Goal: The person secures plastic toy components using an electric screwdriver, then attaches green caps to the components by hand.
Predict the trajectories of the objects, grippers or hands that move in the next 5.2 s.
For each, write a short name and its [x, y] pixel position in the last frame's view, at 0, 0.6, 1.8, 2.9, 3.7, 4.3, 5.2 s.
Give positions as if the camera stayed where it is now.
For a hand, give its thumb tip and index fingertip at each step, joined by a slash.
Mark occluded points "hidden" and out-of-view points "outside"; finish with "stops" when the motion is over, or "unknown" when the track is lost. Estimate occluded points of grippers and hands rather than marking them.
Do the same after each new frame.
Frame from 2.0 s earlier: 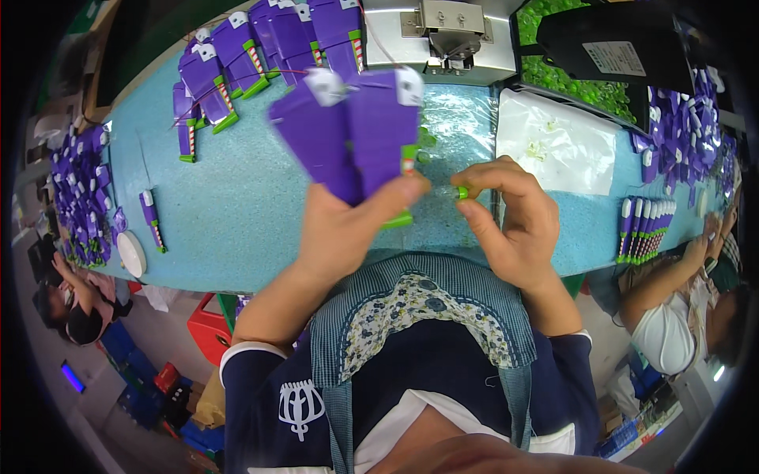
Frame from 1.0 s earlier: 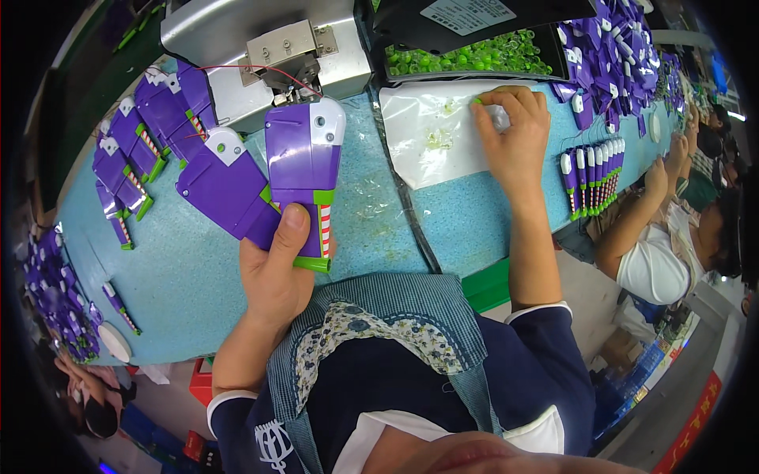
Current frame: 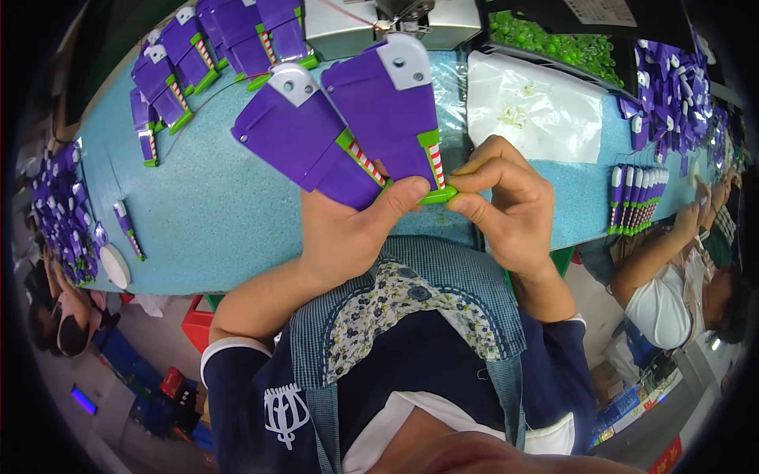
bunch of purple toy wings: [346, 130] [112, 175] [345, 122] [332, 119] [219, 117] [126, 102] [335, 116]
small green cap: hidden hidden [427, 183] [501, 154] [316, 156] hidden hidden
left hand: [421, 187]/[415, 156] [151, 161]/[157, 144] [412, 175]/[404, 144] [416, 171]/[406, 143] [288, 164]/[287, 106] [155, 111]/[138, 124] [412, 189]/[402, 142]
right hand: [446, 207]/[452, 189] [401, 177]/[395, 168] [426, 194]/[437, 159] [496, 167]/[498, 147] [439, 152]/[441, 141] [416, 139]/[413, 130] [426, 194]/[443, 164]

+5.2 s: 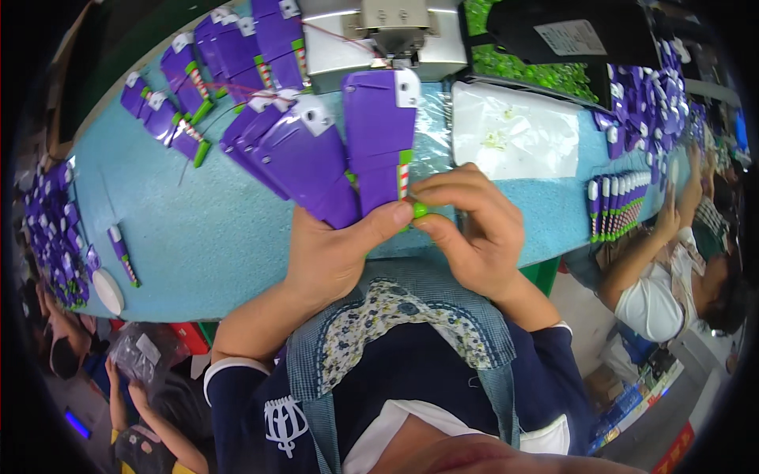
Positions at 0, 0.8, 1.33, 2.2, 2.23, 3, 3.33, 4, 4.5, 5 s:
bunch of purple toy wings: [332, 148] [334, 156] [314, 169] [178, 187] [162, 187] [137, 171] [303, 159] [304, 153] [311, 156] [319, 168]
small green cap: [419, 210] [521, 115] [440, 201] [267, 222] [248, 214] hidden hidden hidden hidden hidden
small green cap: hidden hidden hidden hidden hidden hidden [411, 200] [517, 129] [526, 116] [446, 204]
left hand: [405, 213]/[394, 170] [355, 199]/[354, 170] [391, 202]/[379, 177] [246, 208]/[245, 182] [226, 195]/[225, 174] [162, 189]/[166, 166] [385, 208]/[367, 163] [349, 205]/[346, 168] [346, 206]/[343, 171] [392, 204]/[378, 170]
right hand: [417, 216]/[432, 189] [522, 125]/[527, 119] [437, 213]/[440, 195] [396, 163]/[395, 150] [395, 161]/[393, 149] [429, 168]/[414, 149] [414, 208]/[412, 178] [518, 140]/[525, 128] [527, 124]/[534, 120] [443, 218]/[443, 199]

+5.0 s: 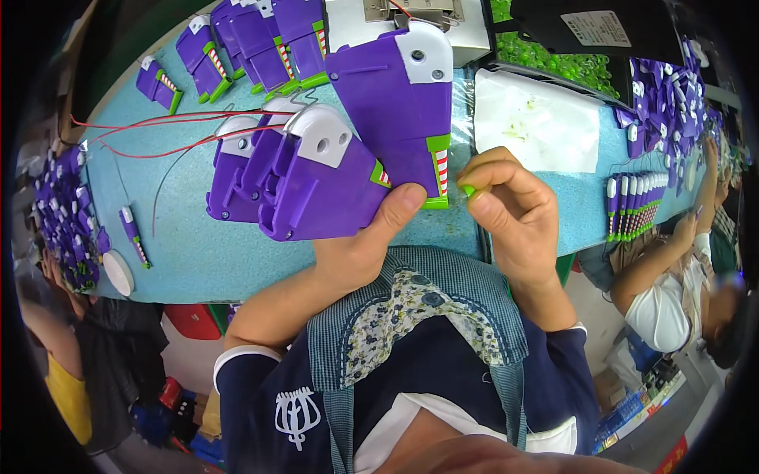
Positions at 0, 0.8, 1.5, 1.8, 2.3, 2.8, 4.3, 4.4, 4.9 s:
bunch of purple toy wings: [338, 148] [325, 144] outside outside hidden hidden hidden hidden hidden
bunch of purple toy wings: [158, 85] [158, 85] [158, 85] [158, 85] [143, 88] [393, 120] [411, 107] [404, 113] [387, 121]
small green cap: [467, 191] [401, 221] hidden hidden hidden hidden hidden hidden hidden
small green cap: hidden hidden hidden hidden [449, 121] [447, 190] [514, 166] [495, 177] [452, 190]
left hand: [413, 187]/[400, 152] [381, 227]/[371, 166] outside outside [164, 96]/[151, 107] [434, 180]/[413, 155] [453, 182]/[442, 128] [452, 191]/[442, 137] [427, 190]/[418, 153]
right hand: [464, 205]/[464, 185] [408, 227]/[412, 209] [401, 150]/[399, 140] [400, 144]/[395, 131] [450, 137]/[450, 109] [440, 196]/[451, 164] [511, 172]/[513, 154] [497, 189]/[501, 169] [455, 200]/[461, 191]

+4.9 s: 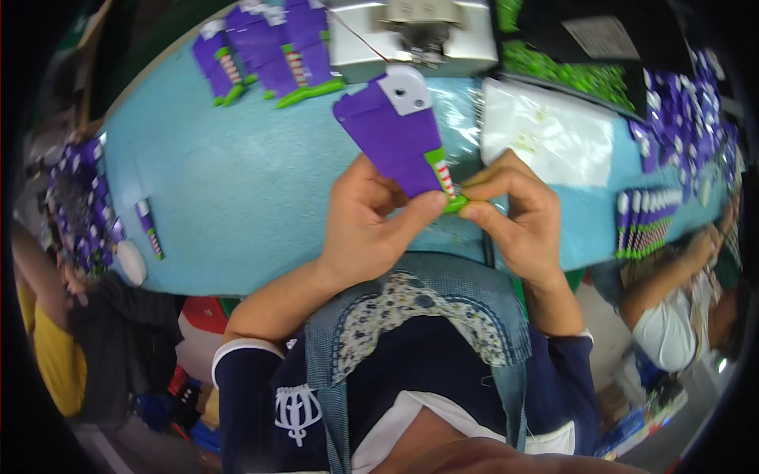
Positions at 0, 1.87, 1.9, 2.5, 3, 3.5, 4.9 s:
bunch of purple toy wings: [397, 133] [345, 136] [350, 131] [370, 132] [374, 125] [370, 144] [189, 67]
small green cap: hidden [422, 204] [429, 201] [555, 133] [561, 124] [497, 195] hidden
left hand: [435, 200]/[428, 163] [397, 200]/[387, 153] [406, 201]/[397, 154] [395, 157]/[409, 144] [402, 180]/[411, 144] [447, 201]/[442, 167] [242, 72]/[228, 75]
right hand: [462, 211]/[469, 203] [429, 214]/[428, 191] [435, 212]/[433, 189] [554, 144]/[559, 134] [564, 134]/[570, 128] [495, 205]/[499, 190] [420, 126]/[413, 116]

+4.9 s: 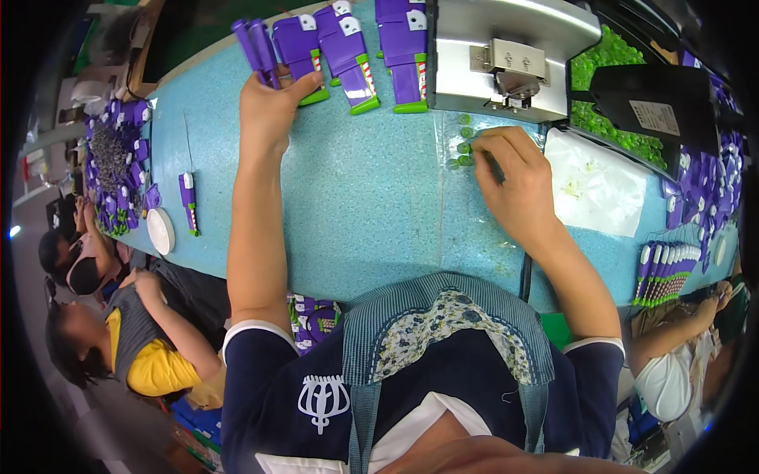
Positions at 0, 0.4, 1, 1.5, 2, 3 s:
bunch of purple toy wings: [263, 53] [410, 153] [428, 159] [438, 156] [444, 169] [264, 61]
small green cap: hidden [500, 209] [571, 200] [604, 173] [538, 235] hidden
left hand: [319, 72]/[302, 71] [461, 215]/[458, 186] [466, 212]/[473, 186] [460, 210]/[458, 173] [503, 228]/[502, 203] [317, 76]/[296, 88]
right hand: [483, 158]/[479, 149] [497, 220]/[501, 206] [564, 212]/[576, 198] [605, 182]/[611, 177] [534, 246]/[541, 228] [473, 142]/[468, 132]

